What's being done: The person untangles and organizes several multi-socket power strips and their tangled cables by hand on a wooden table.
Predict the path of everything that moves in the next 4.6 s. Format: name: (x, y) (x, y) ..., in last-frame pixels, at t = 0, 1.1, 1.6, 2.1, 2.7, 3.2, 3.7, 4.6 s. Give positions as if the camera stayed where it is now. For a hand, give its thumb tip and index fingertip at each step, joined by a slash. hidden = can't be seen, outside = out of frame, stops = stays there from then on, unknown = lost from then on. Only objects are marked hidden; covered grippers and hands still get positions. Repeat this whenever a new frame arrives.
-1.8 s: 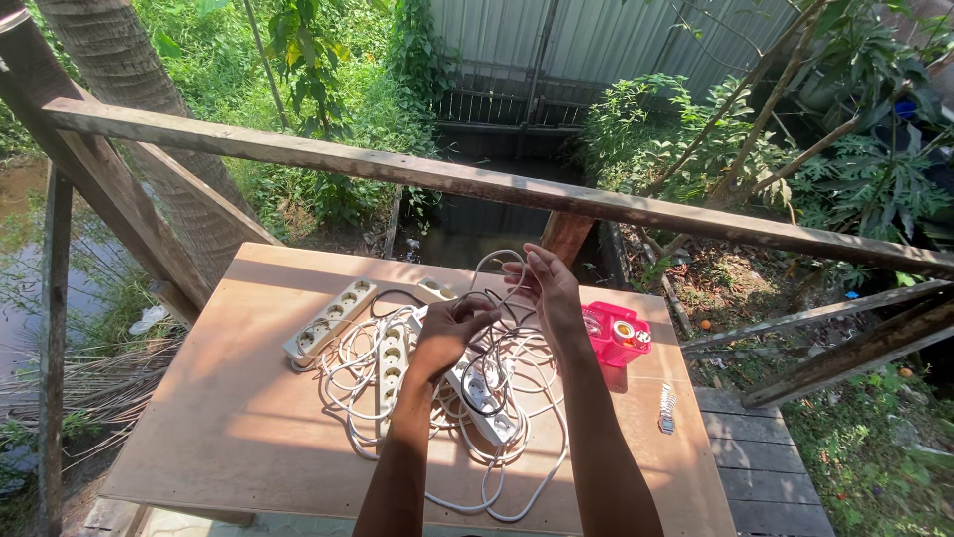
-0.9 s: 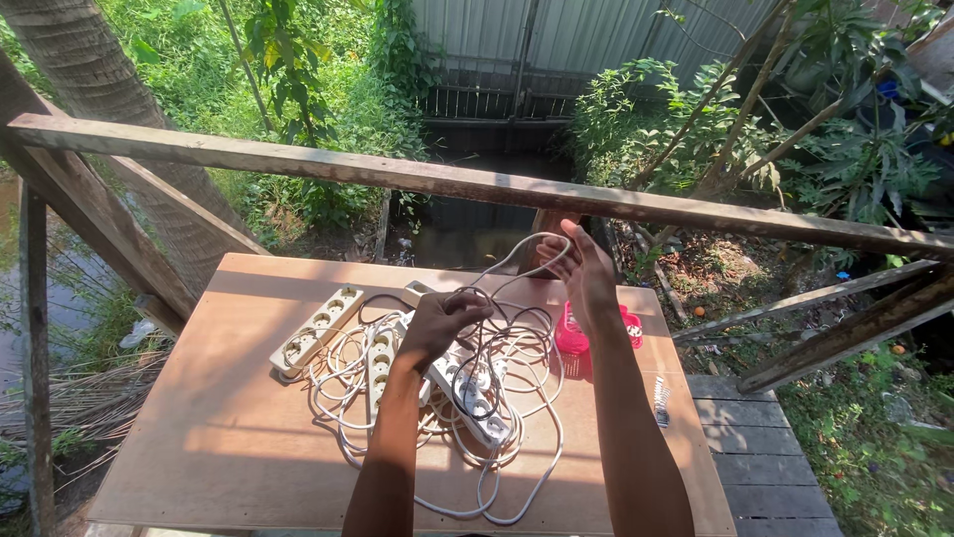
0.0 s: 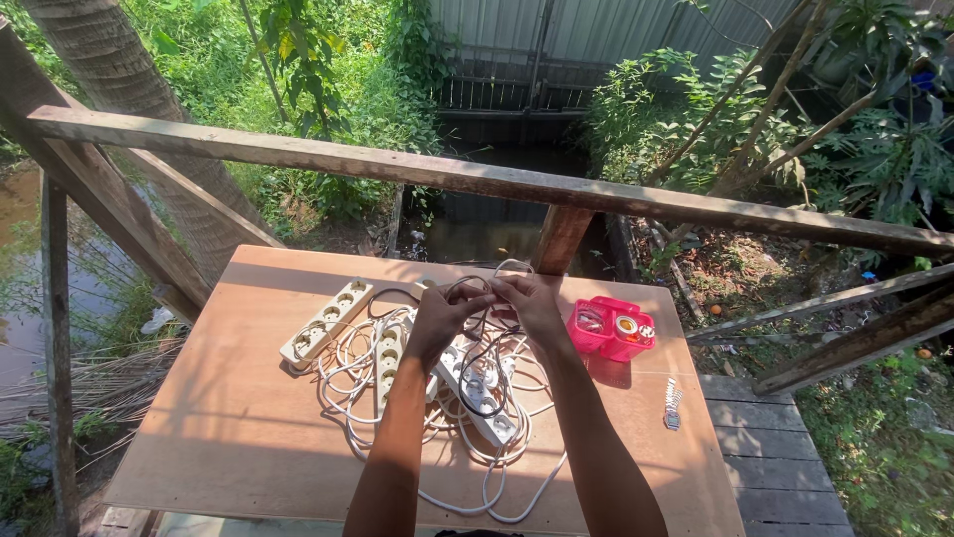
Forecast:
thin white cable: (495, 279) (464, 276) (440, 284) (455, 302) (454, 299) (461, 292) (459, 282) (461, 295)
left hand: (492, 296)/(491, 298) (387, 250)/(425, 269) (418, 263)/(418, 290) (439, 284)/(446, 308) (447, 287)/(448, 295) (459, 301)/(475, 297) (440, 278)/(460, 274) (450, 298)/(460, 288)
right hand: (498, 279)/(487, 285) (544, 284)/(538, 291) (492, 292)/(506, 263) (478, 296)/(475, 295) (465, 297)/(465, 286) (458, 295)/(460, 281) (482, 285)/(476, 268) (474, 302)/(478, 295)

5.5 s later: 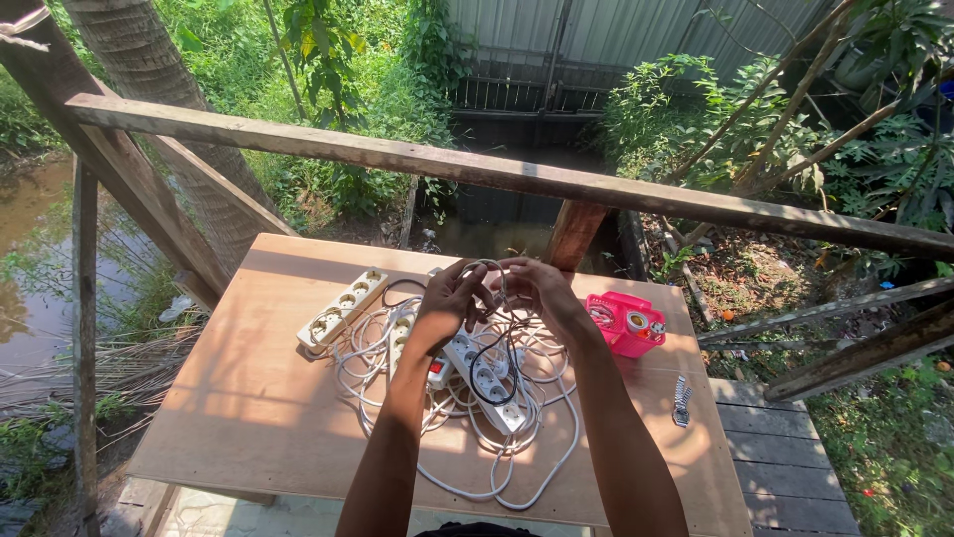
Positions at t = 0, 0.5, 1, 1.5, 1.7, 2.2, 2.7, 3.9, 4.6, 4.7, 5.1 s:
thin white cable: (486, 277) (498, 278) (511, 278) (513, 276) (509, 267) (505, 269) (501, 264) (495, 271) (487, 254) stops
left hand: (482, 269)/(495, 269) (511, 305)/(504, 290) (503, 320)/(501, 305) (508, 328)/(508, 299) (506, 309)/(506, 291) (504, 298)/(483, 299) (489, 280)/(489, 268) (504, 301)/(502, 303) (484, 275)/(478, 264) stops
right hand: (516, 267)/(501, 270) (524, 259)/(512, 270) (536, 253)/(524, 264) (536, 252)/(522, 262) (527, 262)/(517, 253) (510, 276)/(510, 281) (508, 275)/(508, 271) (514, 278)/(512, 270) (509, 264)/(513, 261) (509, 262)/(515, 259) (505, 270)/(521, 261)

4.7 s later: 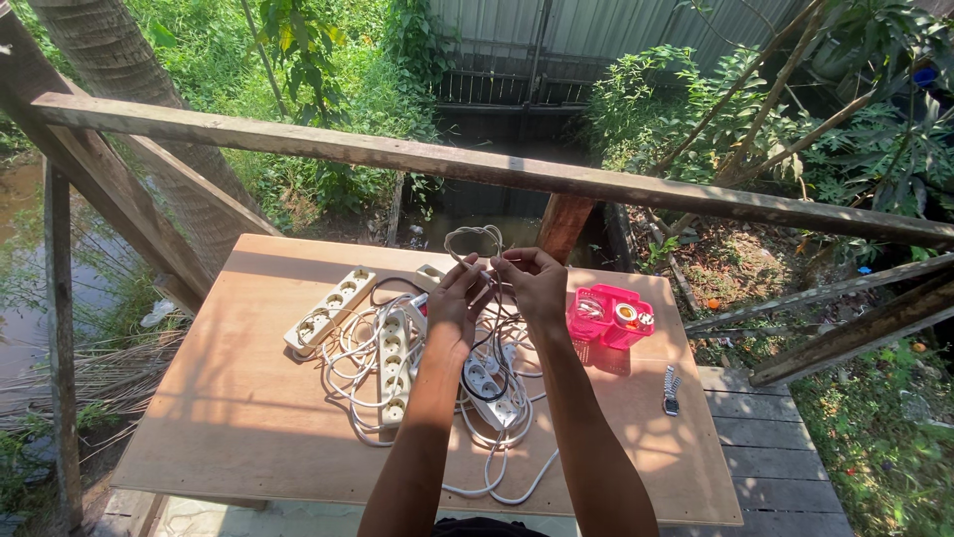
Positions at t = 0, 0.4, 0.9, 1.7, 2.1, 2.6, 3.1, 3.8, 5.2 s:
left hand: (476, 267)/(476, 255) (474, 271)/(472, 259) (468, 275)/(468, 266) (472, 273)/(476, 263) (464, 274)/(466, 262) (471, 276)/(463, 258) (472, 275)/(467, 257) (454, 274)/(454, 255) (446, 272)/(447, 257)
right hand: (497, 258)/(503, 255) (493, 266)/(509, 257) (516, 265)/(509, 269) (542, 242)/(521, 243) (506, 275)/(496, 276) (494, 274)/(496, 275) (494, 269)/(499, 268) (502, 263)/(508, 243) (483, 283)/(480, 266)

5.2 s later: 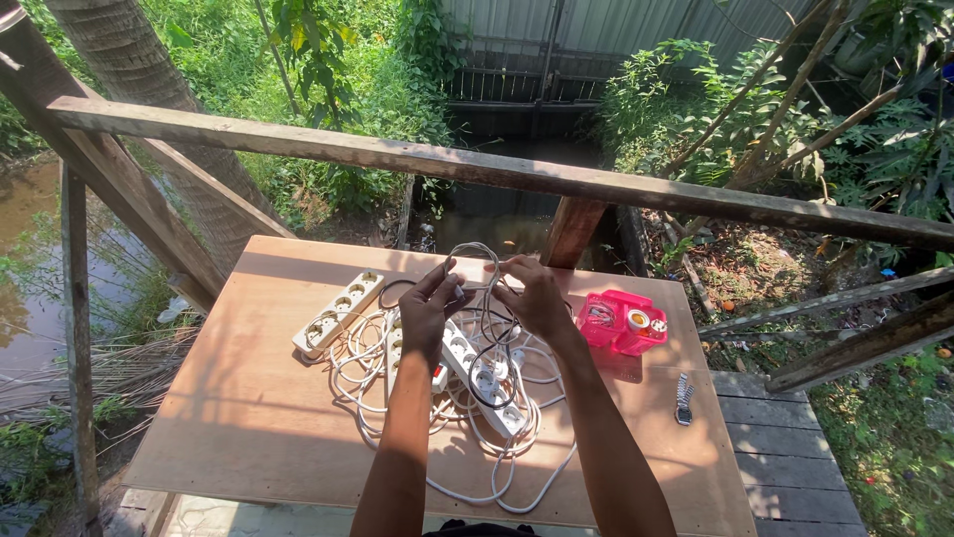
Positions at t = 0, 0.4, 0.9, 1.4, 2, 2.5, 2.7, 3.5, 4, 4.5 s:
thin white cable: (475, 265) (470, 262) (468, 261) (463, 255) (463, 248) (488, 251) (500, 255) (507, 262) (515, 272) (505, 271)
left hand: (455, 276)/(455, 261) (435, 269)/(433, 254) (447, 274)/(448, 257) (443, 269)/(440, 251) (447, 263)/(444, 248) (478, 275)/(474, 264) (489, 284)/(489, 269) (522, 304)/(514, 270) (520, 309)/(511, 299) (488, 271)/(487, 274)
right hand: (492, 287)/(489, 270) (578, 259)/(574, 265) (513, 288)/(513, 254) (489, 301)/(495, 302) (505, 286)/(507, 267) (500, 268)/(489, 268) (518, 270)/(504, 268) (523, 271)/(511, 273) (527, 274)/(521, 277) (522, 279)/(511, 264)

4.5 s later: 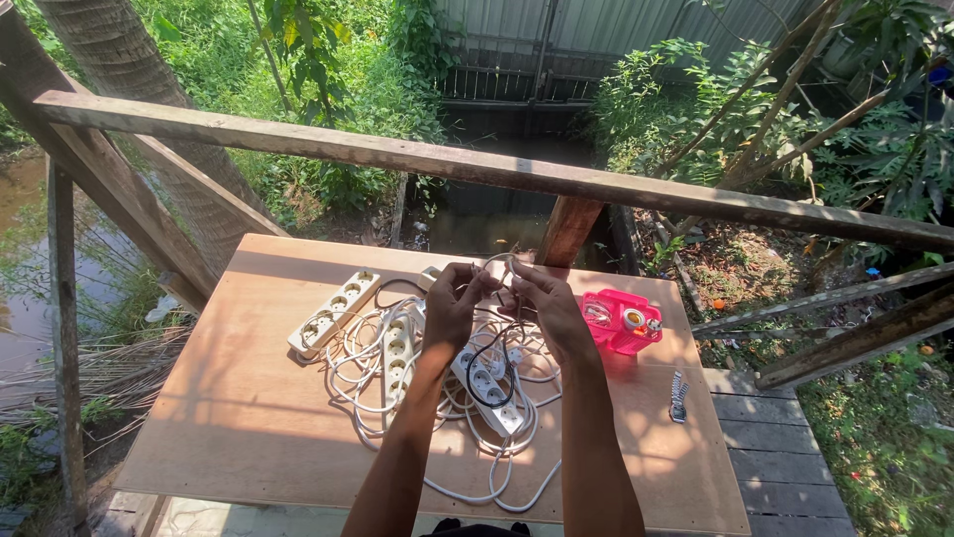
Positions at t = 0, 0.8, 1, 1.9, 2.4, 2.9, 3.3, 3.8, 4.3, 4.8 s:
thin white cable: (501, 273) (478, 266) (478, 269) (499, 271) (491, 270) (484, 276) (485, 278) (487, 277) (489, 274) (499, 269)
left hand: (484, 274)/(483, 276) (492, 292)/(490, 268) (501, 290)/(485, 266) (506, 303)/(495, 241) (500, 278)/(484, 246) (481, 274)/(480, 248) (475, 271)/(481, 256) (469, 275)/(479, 256) (497, 293)/(467, 242) (511, 286)/(466, 234)
right hand: (518, 281)/(507, 266) (515, 282)/(511, 274) (509, 287)/(508, 273) (513, 288)/(509, 275) (506, 290)/(516, 278) (499, 292)/(499, 287) (498, 293)/(500, 286) (504, 288)/(506, 285) (507, 287)/(500, 276) (521, 281)/(514, 270)

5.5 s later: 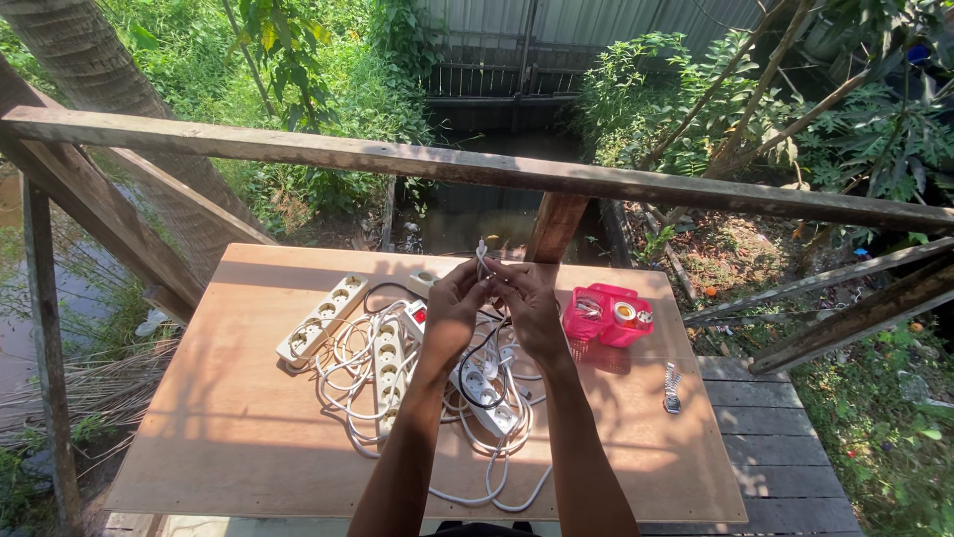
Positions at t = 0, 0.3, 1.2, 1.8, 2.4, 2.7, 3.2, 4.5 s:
left hand: (489, 279)/(494, 259) (488, 280)/(493, 255) (484, 280)/(485, 257) (489, 294)/(491, 281) (492, 288)/(494, 276) (500, 301)/(500, 271) (503, 309)/(505, 296) (479, 269)/(491, 265)
right hand: (496, 282)/(488, 260) (497, 285)/(496, 274) (488, 289)/(489, 275) (489, 289)/(490, 275) (504, 280)/(505, 267) (506, 277)/(509, 263) stops

